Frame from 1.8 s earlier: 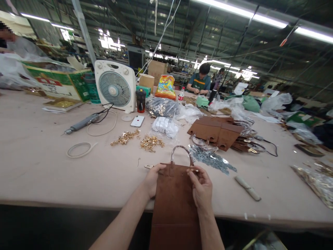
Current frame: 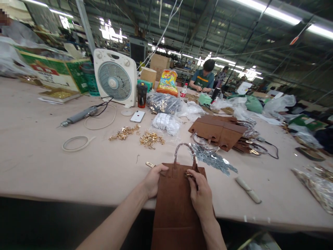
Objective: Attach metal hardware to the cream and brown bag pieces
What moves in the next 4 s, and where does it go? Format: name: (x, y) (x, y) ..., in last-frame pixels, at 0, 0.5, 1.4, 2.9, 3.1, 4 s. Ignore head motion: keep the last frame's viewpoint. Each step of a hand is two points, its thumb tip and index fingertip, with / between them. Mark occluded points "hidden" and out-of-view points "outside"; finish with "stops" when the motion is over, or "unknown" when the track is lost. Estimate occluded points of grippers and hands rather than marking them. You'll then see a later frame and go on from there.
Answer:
brown bag panel with handle and cream lining: (176, 208) (175, 210) (176, 211) (171, 199) (175, 196) (185, 190)
gold metal clasp fitting: (188, 174) (187, 175) (185, 176) (182, 176) (182, 175) (181, 169)
left hand: (169, 169)/(179, 165) (170, 167)/(179, 165) (173, 167)/(182, 168) (162, 160)/(175, 164) (164, 159)/(175, 164) (161, 156)/(177, 161)
right hand: (191, 179)/(187, 172) (188, 180)/(185, 175) (188, 180)/(184, 174) (187, 172)/(187, 166) (159, 154)/(159, 149) (153, 147)/(151, 148)

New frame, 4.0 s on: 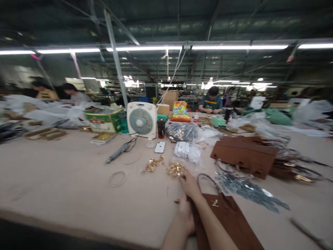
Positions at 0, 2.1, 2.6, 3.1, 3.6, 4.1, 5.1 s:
brown bag panel with handle and cream lining: (226, 229) hidden (213, 207) (220, 239) (223, 246) outside outside
gold metal clasp fitting: (215, 203) hidden (209, 200) (212, 197) (213, 198) stops
gold metal clasp fitting: hidden hidden (172, 172) (210, 181) (204, 201) (203, 204) (205, 205)
right hand: (181, 178)/(179, 180) (166, 172)/(163, 171) (167, 166)/(166, 164) (209, 183)/(209, 178) (204, 204)/(202, 198) (206, 210)/(204, 203) (205, 208)/(205, 203)

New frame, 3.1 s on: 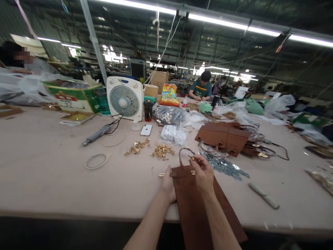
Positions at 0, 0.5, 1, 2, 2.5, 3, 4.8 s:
brown bag panel with handle and cream lining: (197, 205) (199, 210) (201, 214) (202, 213) (202, 211) (202, 209) hidden
gold metal clasp fitting: (193, 159) (186, 177) (185, 179) (187, 180) (185, 177) (183, 177) hidden
right hand: (192, 161)/(193, 157) (186, 179)/(184, 174) (187, 183)/(186, 178) (187, 182)/(187, 178) (185, 181)/(185, 176) (184, 180)/(183, 175) (149, 148)/(145, 144)

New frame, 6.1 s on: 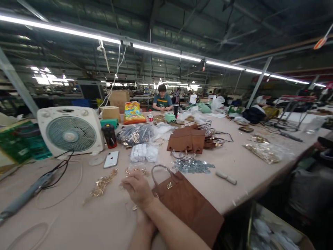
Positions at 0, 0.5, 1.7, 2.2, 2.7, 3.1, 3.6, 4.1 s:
brown bag panel with handle and cream lining: (186, 207) (184, 227) hidden hidden (191, 240) (192, 244) stops
gold metal clasp fitting: (170, 185) (176, 192) hidden hidden hidden hidden (175, 204) (175, 204)
gold metal clasp fitting: hidden (161, 199) hidden hidden (158, 220) (158, 218) (157, 215) hidden
small gold metal fitting: hidden (189, 173) hidden hidden hidden (187, 186) (186, 189) (183, 191)
right hand: (122, 185)/(120, 183) (189, 175)/(189, 169) unknown

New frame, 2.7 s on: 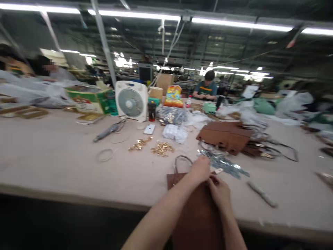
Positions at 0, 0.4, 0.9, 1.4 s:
left hand: (211, 167)/(208, 163) (197, 171)/(194, 170) (201, 170)/(195, 173) (201, 171)/(195, 173)

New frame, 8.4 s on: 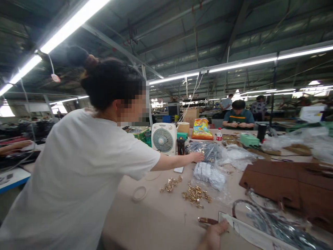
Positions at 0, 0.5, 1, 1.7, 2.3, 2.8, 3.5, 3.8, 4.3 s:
brown bag panel with handle and cream lining: (255, 240) (260, 245) outside outside outside stops
left hand: (212, 165)/(215, 166) (218, 169)/(221, 172) unknown

